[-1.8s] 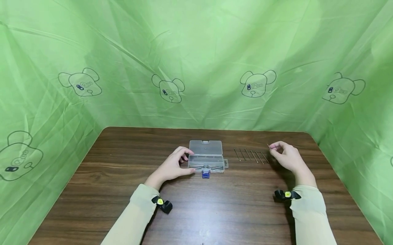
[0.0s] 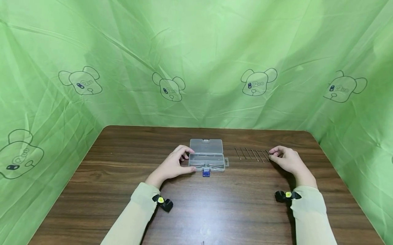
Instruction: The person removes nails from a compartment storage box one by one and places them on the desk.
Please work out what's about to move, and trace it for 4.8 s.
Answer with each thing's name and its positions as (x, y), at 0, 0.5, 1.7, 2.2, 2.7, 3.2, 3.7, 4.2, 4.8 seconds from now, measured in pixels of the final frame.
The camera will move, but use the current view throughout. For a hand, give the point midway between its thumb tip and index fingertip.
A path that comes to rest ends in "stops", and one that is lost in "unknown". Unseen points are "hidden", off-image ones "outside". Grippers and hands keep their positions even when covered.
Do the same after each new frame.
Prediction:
right hand: (270, 155) (271, 155) (260, 143) (221, 148) (198, 163) (195, 166) (194, 168) stops

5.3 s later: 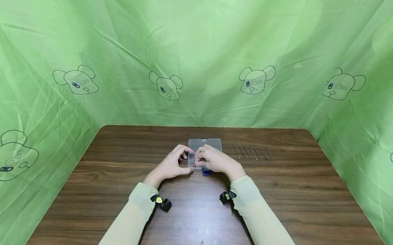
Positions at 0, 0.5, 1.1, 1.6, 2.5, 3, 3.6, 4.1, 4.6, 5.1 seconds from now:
metal nail: hidden (198, 155) (209, 149) (236, 138) (275, 146) (275, 152) stops
right hand: (195, 167) (197, 158) (208, 151) (237, 141) (276, 147) (276, 153) (276, 153) (276, 154) (275, 153) (267, 144)

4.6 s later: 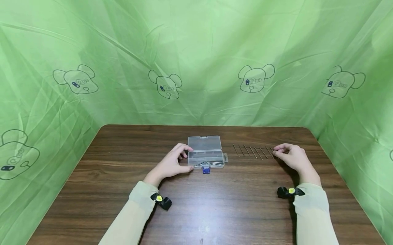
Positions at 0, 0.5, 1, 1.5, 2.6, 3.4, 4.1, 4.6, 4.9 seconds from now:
metal nail: hidden hidden hidden hidden hidden hidden (195, 152) (200, 150) (213, 145)
right hand: (275, 151) (266, 143) (239, 145) (211, 154) (193, 164) (193, 165) (194, 155) (199, 152) (211, 147)

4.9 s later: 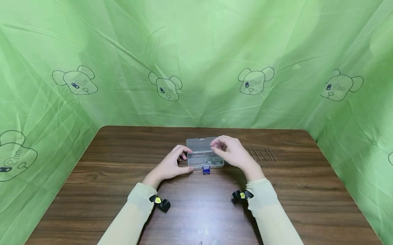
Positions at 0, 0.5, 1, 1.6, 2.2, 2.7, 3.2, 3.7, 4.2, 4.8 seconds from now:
metal nail: (212, 147) (236, 151) (242, 162) (243, 168) stops
right hand: (211, 148) (236, 153) (242, 163) (243, 170) (243, 171) (243, 171) (244, 169) (224, 151) (197, 156) (193, 164)

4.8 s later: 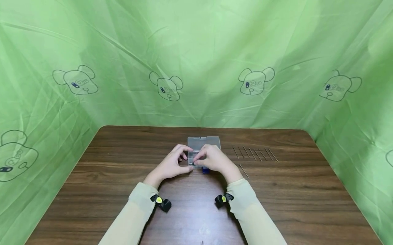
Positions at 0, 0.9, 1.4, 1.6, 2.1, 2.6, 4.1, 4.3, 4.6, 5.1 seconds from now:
metal nail: hidden hidden hidden hidden hidden hidden hidden (195, 163) (197, 158) (205, 150)
right hand: (193, 163) (193, 165) (193, 167) (192, 167) (193, 165) (193, 165) (193, 165) (193, 164) (195, 158) (204, 151)

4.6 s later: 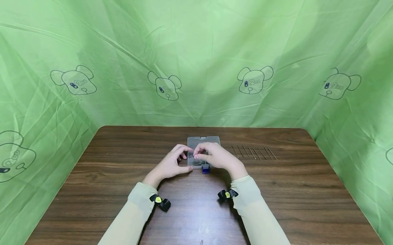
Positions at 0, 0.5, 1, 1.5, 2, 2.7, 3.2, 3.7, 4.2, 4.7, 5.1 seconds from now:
metal nail: (196, 157) (204, 149) (215, 151) (242, 148) (249, 159) (250, 167) stops
right hand: (194, 158) (203, 150) (215, 154) (242, 150) (249, 161) (250, 166) stops

